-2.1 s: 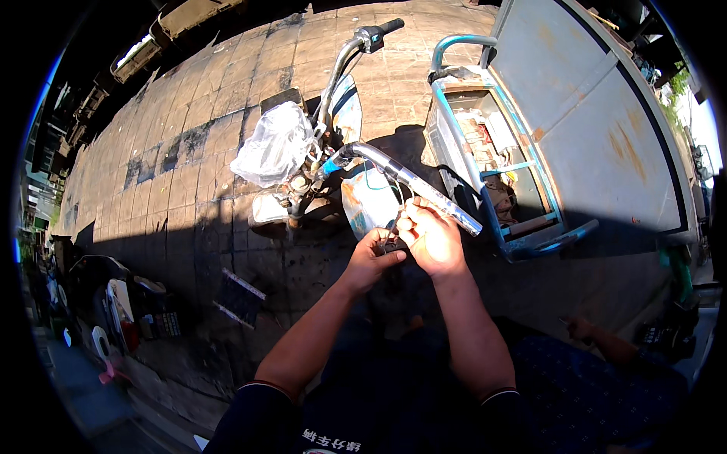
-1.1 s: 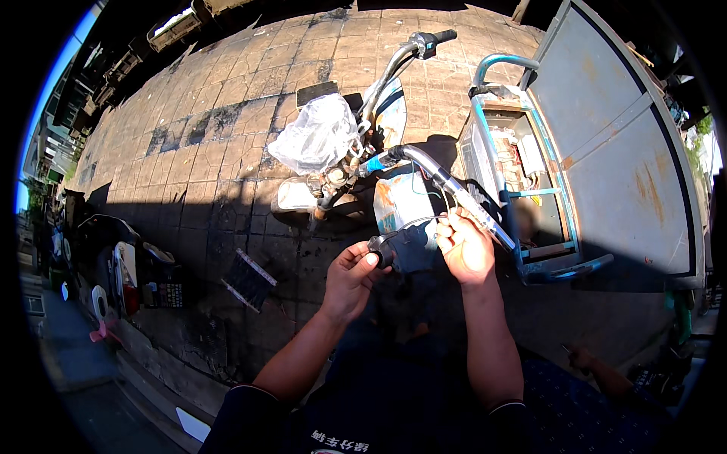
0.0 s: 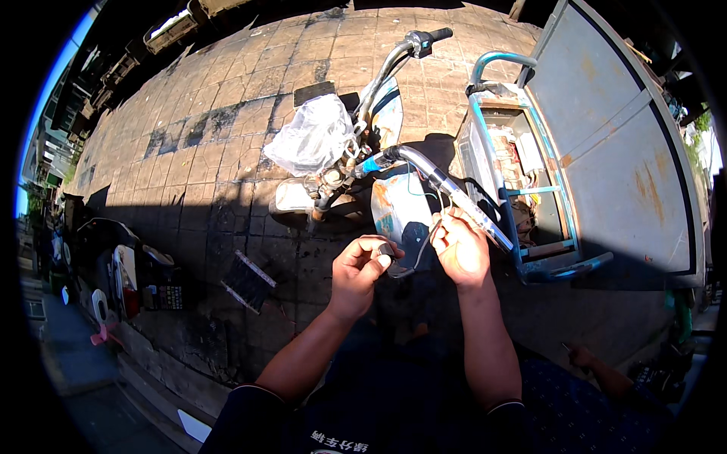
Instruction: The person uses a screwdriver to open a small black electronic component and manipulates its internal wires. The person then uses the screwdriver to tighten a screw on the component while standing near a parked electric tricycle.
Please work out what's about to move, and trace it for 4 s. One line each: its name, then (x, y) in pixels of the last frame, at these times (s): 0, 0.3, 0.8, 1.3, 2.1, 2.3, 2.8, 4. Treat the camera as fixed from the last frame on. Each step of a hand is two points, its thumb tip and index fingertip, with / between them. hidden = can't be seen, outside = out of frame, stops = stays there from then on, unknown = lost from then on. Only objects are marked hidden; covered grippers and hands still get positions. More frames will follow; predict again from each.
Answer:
small black switch housing with wire: (385, 252) (387, 256) (388, 259) (391, 273) (425, 283) (413, 286) (421, 300) (489, 401)
left hand: (384, 258)/(386, 250) (393, 264)/(391, 248) (396, 267)/(391, 248) (397, 283)/(374, 245) (415, 276)/(410, 254) (412, 209)/(416, 211) (436, 195)/(436, 196) (482, 413)/(499, 389)
right hand: (448, 218)/(449, 213) (449, 218)/(449, 212) (451, 217)/(451, 212) (457, 222)/(453, 217) (441, 257)/(433, 254) (439, 255)/(431, 257) (445, 268)/(437, 278) (547, 383)/(574, 372)

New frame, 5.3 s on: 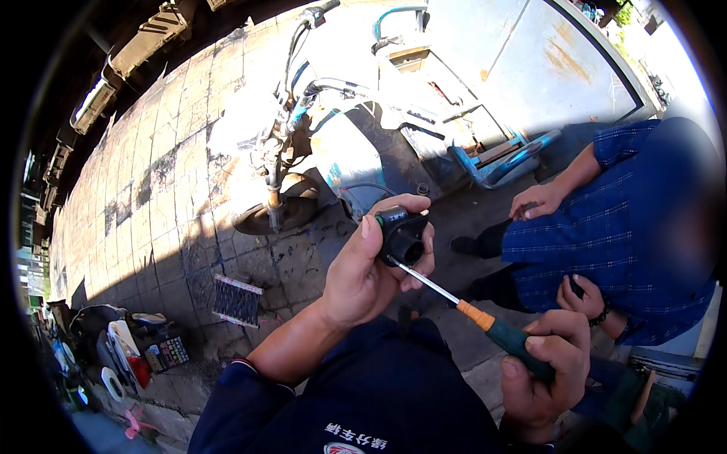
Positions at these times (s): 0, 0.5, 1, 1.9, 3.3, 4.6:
small black switch housing with wire: (401, 236) (405, 245) (394, 251) (393, 258) (372, 232) (395, 241)
green and orange screwdriver: (477, 317) (472, 330) (462, 324) (457, 320) (412, 296) (468, 282)
left hand: (361, 212)/(423, 200) (373, 228)/(426, 216) (370, 232)/(415, 223) (374, 249)/(410, 234) (356, 205)/(387, 210) (367, 205)/(412, 218)
right hand: (501, 361)/(534, 342) (496, 378)/(520, 368) (490, 372)/(535, 329) (488, 355)/(493, 322) (432, 333)/(421, 301) (497, 319)/(520, 295)

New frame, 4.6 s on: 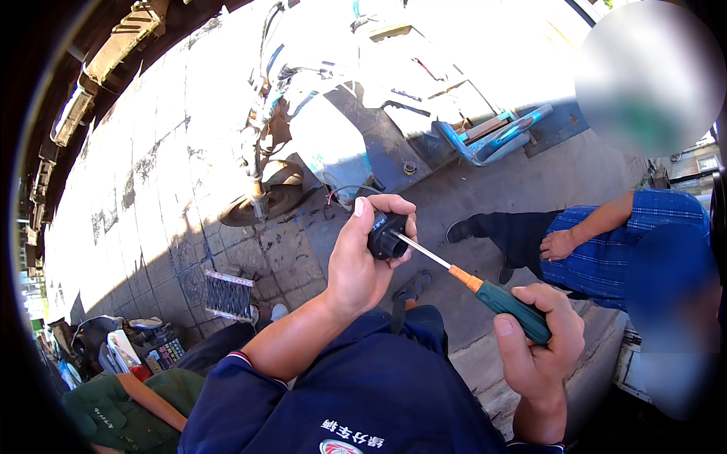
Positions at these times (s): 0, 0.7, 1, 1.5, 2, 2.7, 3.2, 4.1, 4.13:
small black switch housing with wire: (386, 235) (536, 321) (565, 339) (553, 312) (549, 284) stops
green and orange screwdriver: (468, 280) (573, 359) (577, 373) (568, 356) (587, 329) (580, 327) (590, 322) stops
left hand: (353, 197)/(404, 209) (531, 291)/(549, 299) (572, 325)/(573, 320) (563, 301)/(557, 302) (554, 257)/(559, 273) (550, 262)/(557, 275) (547, 257)/(555, 271) (549, 256)/(564, 272) (549, 256)/(564, 271)
right hand: (500, 319)/(524, 294) (579, 381)/(594, 368) (589, 388)/(582, 374) (569, 374)/(574, 353) (594, 348)/(608, 325) (589, 352)/(609, 329) (596, 347)/(620, 324) (590, 350)/(608, 340) (588, 352)/(607, 341)

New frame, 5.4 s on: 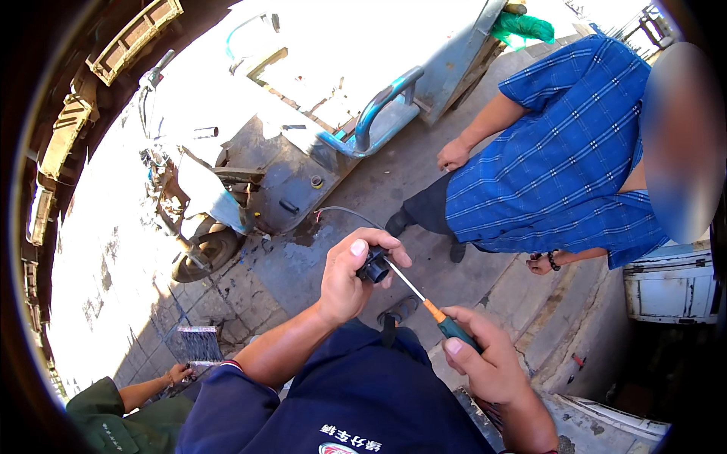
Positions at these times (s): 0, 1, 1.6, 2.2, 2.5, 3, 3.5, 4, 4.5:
small black switch housing with wire: (374, 264) (389, 261) (385, 244) (383, 256) (375, 247) (381, 248) stops
green and orange screwdriver: (436, 312) (438, 317) (454, 283) (453, 271) (447, 268) (460, 273) (458, 276) (452, 273) (451, 274)
left hand: (362, 243)/(395, 244) (383, 254)/(411, 255) (373, 222)/(405, 215) (371, 233)/(399, 224) (365, 223)/(390, 214) (373, 223)/(399, 217) stops
right hand: (452, 342)/(447, 308) (459, 331)/(433, 313) (488, 305)/(497, 274) (484, 289)/(502, 264) (490, 294)/(497, 281) (514, 294)/(512, 283) (502, 301)/(508, 289) (482, 294)/(496, 280) (487, 295)/(499, 278)

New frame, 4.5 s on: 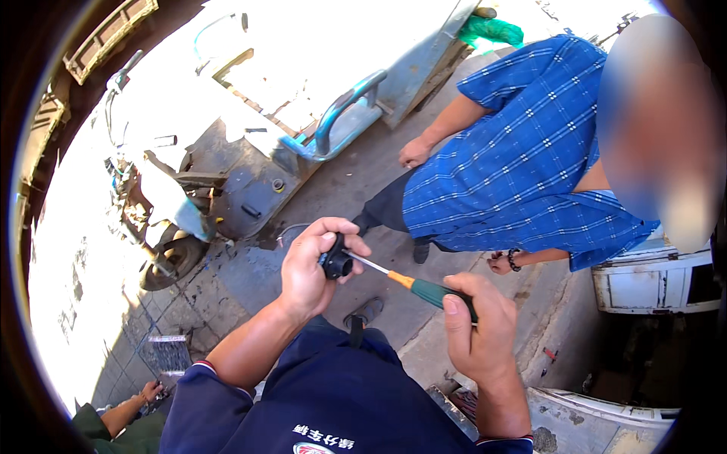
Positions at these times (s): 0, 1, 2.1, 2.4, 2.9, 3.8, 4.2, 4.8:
green and orange screwdriver: (403, 280) (407, 284) (415, 280) (416, 274) (418, 283) (419, 286) (414, 286) (403, 301)
left hand: (326, 234)/(348, 229) (331, 247)/(355, 238) (341, 238)/(363, 233) (337, 240)/(359, 234) (336, 244)/(359, 236) (331, 243)/(357, 234) (329, 236)/(356, 233) (323, 226)/(352, 226)
right hand: (440, 300)/(452, 282) (445, 310)/(445, 291) (455, 293)/(482, 245) (451, 294)/(464, 255) (450, 300)/(465, 261) (452, 305)/(443, 292) (452, 306)/(438, 293) (441, 325)/(426, 300)

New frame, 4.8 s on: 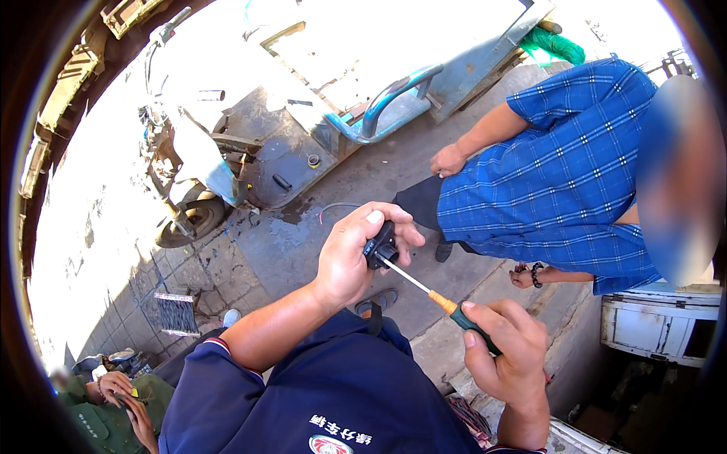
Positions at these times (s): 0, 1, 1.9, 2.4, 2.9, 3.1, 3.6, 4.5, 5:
small black switch housing with wire: (381, 246) (370, 246) (362, 258) (365, 244) (366, 248) (364, 243) (365, 248) (362, 241) (403, 285)
green and orange screwdriver: (445, 304) (432, 312) (404, 310) (417, 301) (427, 300) (420, 294) (423, 301) (426, 291) (442, 329)
left hand: (376, 214)/(404, 218) (360, 207)/(392, 215) (359, 231)/(383, 235) (356, 216)/(379, 217) (355, 214)/(376, 218) (355, 212)/(375, 216) (358, 218)/(380, 220) (355, 205)/(377, 212) unknown
right hand: (476, 334)/(470, 307) (459, 342)/(457, 314) (429, 338)/(420, 313) (443, 316)/(454, 287) (444, 321)/(470, 291) (448, 317)/(470, 287) (456, 326)/(460, 309) (448, 321)/(476, 282) (458, 354)/(487, 328)

